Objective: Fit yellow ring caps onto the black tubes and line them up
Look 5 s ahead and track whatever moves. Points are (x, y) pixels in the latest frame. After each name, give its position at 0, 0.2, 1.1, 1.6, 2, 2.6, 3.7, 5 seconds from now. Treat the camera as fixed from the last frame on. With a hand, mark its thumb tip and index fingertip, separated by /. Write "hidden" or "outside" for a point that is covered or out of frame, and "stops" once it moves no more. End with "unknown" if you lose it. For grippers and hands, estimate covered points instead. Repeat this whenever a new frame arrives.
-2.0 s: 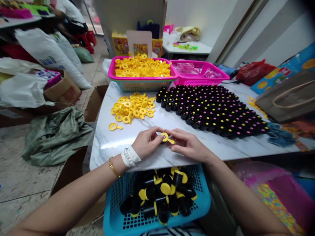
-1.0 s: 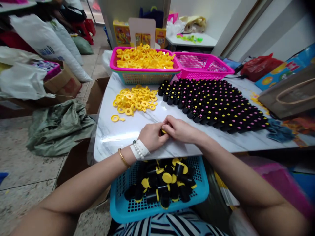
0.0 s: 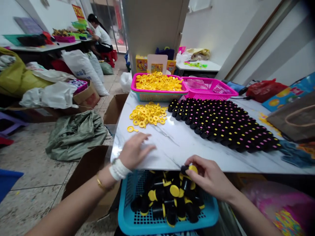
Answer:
yellow ring cap: (192, 170) (201, 178) hidden hidden hidden hidden hidden hidden
black tube: (185, 170) (196, 180) hidden hidden hidden hidden hidden hidden
yellow ring cap: (131, 129) (133, 128) (191, 142) (187, 142) (178, 136) (180, 137) (197, 176) hidden
black tube: hidden hidden (181, 115) (177, 136) (175, 137) (178, 139) (191, 175) hidden
left hand: (154, 147)/(152, 137) (137, 133)/(136, 130) (182, 117)/(181, 115) (177, 140)/(178, 133) (179, 142)/(178, 140) (181, 135)/(178, 139) (189, 178)/(183, 167) (159, 140)/(159, 133)
right hand: (188, 170)/(187, 169) (196, 178)/(196, 180) (195, 139)/(195, 140) (190, 138)/(190, 140) (179, 130)/(182, 134) (179, 131)/(182, 135) (189, 175)/(193, 173) (163, 122)/(162, 119)

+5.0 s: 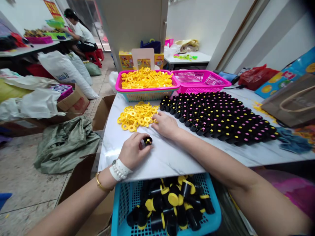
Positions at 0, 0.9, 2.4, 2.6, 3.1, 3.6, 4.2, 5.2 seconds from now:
black tube: (147, 141) (153, 146) (161, 157) (160, 157) (163, 159) (161, 158) (159, 159) hidden
yellow ring cap: (155, 121) (165, 152) (162, 156) (162, 156) (163, 155) (162, 154) (162, 155) hidden
left hand: (151, 146)/(150, 138) (156, 151)/(155, 143) (166, 162)/(164, 158) (166, 162)/(162, 158) (165, 155)/(167, 156) (166, 163)/(164, 148) (164, 162)/(161, 152) (177, 204)/(177, 186)
right hand: (153, 124)/(153, 121) (165, 170)/(165, 151) (160, 152)/(165, 154) (160, 152)/(164, 154) (161, 152)/(165, 153) (163, 151)/(164, 152) (162, 147)/(158, 148) (178, 108)/(182, 107)

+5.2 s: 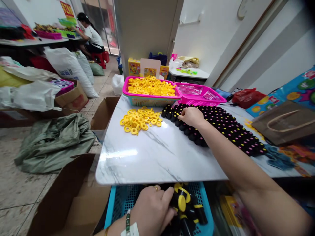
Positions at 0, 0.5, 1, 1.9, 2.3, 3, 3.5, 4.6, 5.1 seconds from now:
yellow ring cap: (180, 117) (184, 119) (181, 117) (199, 166) (199, 168) (188, 157) (172, 155) (170, 154) (168, 159)
black tube: hidden hidden hidden hidden (187, 124) (167, 152) (165, 156) (166, 156) (165, 162)
left hand: (173, 212)/(175, 193) (140, 146)/(138, 139) (136, 141)/(132, 138) (185, 132)/(185, 125) (186, 128)/(187, 125) (169, 158)/(171, 149) (172, 163)/(172, 158) (170, 162)/(170, 156) (171, 164)/(167, 160)
right hand: (180, 117)/(182, 117) (186, 110)/(184, 111) (184, 117)/(184, 118) (197, 167)/(194, 160) (201, 169)/(197, 165) (188, 156)/(186, 154) (171, 151)/(171, 152) (175, 149)/(172, 151) (169, 158)/(169, 158)

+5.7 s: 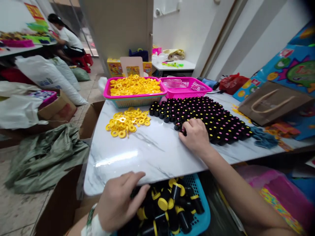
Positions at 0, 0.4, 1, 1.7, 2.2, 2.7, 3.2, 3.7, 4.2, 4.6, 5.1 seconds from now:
black tube: (184, 130) (156, 148) (152, 148) (152, 152) (153, 153) (154, 154) (151, 153) stops
yellow ring cap: hidden hidden (159, 142) (154, 155) (152, 152) (153, 152) (153, 151) (153, 151) (153, 152) (153, 155) (153, 155)
left hand: (144, 189)/(147, 176) (157, 154)/(158, 145) (155, 154)/(152, 145) (157, 157)/(154, 153) (157, 160)/(155, 157) (156, 149)/(159, 156) (155, 158)/(156, 152) (154, 158)/(155, 157) (157, 159)/(155, 155) (161, 163)/(157, 155) (157, 163)/(156, 157)
right hand: (181, 131)/(183, 131) (155, 149)/(157, 146) (159, 154)/(160, 145) (158, 156)/(151, 154) (150, 152)/(157, 148) (152, 149)/(156, 148) (157, 144)/(158, 145) (152, 146)/(154, 146) (150, 152)/(154, 149) (151, 158)/(151, 155) (151, 156)/(154, 153)

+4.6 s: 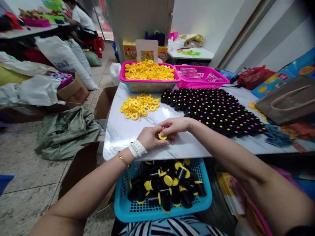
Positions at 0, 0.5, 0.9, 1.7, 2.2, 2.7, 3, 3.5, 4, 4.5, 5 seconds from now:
black tube: (159, 137) (159, 137) (160, 137) (159, 137) (142, 174) hidden hidden hidden hidden hidden hidden
yellow ring cap: (162, 136) (163, 136) (164, 136) (163, 136) (145, 170) hidden hidden hidden hidden hidden hidden
yellow ring cap: hidden hidden hidden hidden hidden hidden (138, 131) (178, 142) (192, 140) (190, 141) (173, 135)
black tube: hidden hidden hidden hidden (188, 115) (188, 115) (188, 115) (188, 115) (185, 113) (170, 132) (169, 136)
left hand: (169, 144)/(166, 137) (166, 143)/(165, 138) (166, 143)/(167, 137) (165, 140)/(162, 139) (148, 171)/(147, 159) (137, 130)/(138, 127) (141, 133)/(138, 132) (178, 143)/(176, 140) (190, 117)/(183, 111) (174, 135)/(172, 131) (175, 140)/(172, 136)
right hand: (161, 138)/(161, 136) (162, 136)/(163, 134) (164, 140)/(168, 136) (159, 137)/(165, 135) (172, 153)/(175, 156) (177, 151)/(179, 155) (171, 148)/(172, 151) (181, 139)/(177, 139) (194, 139)/(189, 138) (192, 138)/(187, 137) (173, 130)/(175, 133)

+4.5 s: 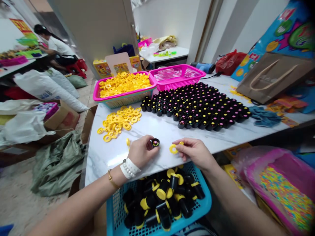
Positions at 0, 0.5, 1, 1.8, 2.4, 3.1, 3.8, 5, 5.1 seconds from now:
yellow ring cap: (174, 149) (156, 145) (156, 146) (155, 146) hidden hidden hidden hidden hidden
black tube: (154, 143) (153, 147) (155, 150) (153, 149) hidden hidden hidden hidden hidden
yellow ring cap: (128, 142) (128, 142) (128, 142) (128, 142) (128, 142) (190, 129) (176, 146) (151, 148) (151, 148)
black tube: (182, 124) (182, 124) (182, 124) (182, 124) (182, 124) (182, 124) (149, 147) (148, 150) (149, 152)
left hand: (158, 145)/(156, 140) (159, 151)/(157, 146) (158, 144)/(158, 148) (158, 151)/(159, 149) (137, 176)/(133, 166) (179, 130)/(175, 127) (153, 150)/(151, 143) (152, 151)/(152, 150) (151, 149)/(151, 151)
right hand: (173, 146)/(171, 144) (153, 141)/(157, 143) (154, 143)/(157, 144) (152, 148)/(156, 143) (158, 143)/(158, 142) (186, 134)/(186, 135) (178, 141)/(177, 148) (147, 149)/(157, 152) (147, 149)/(156, 152)

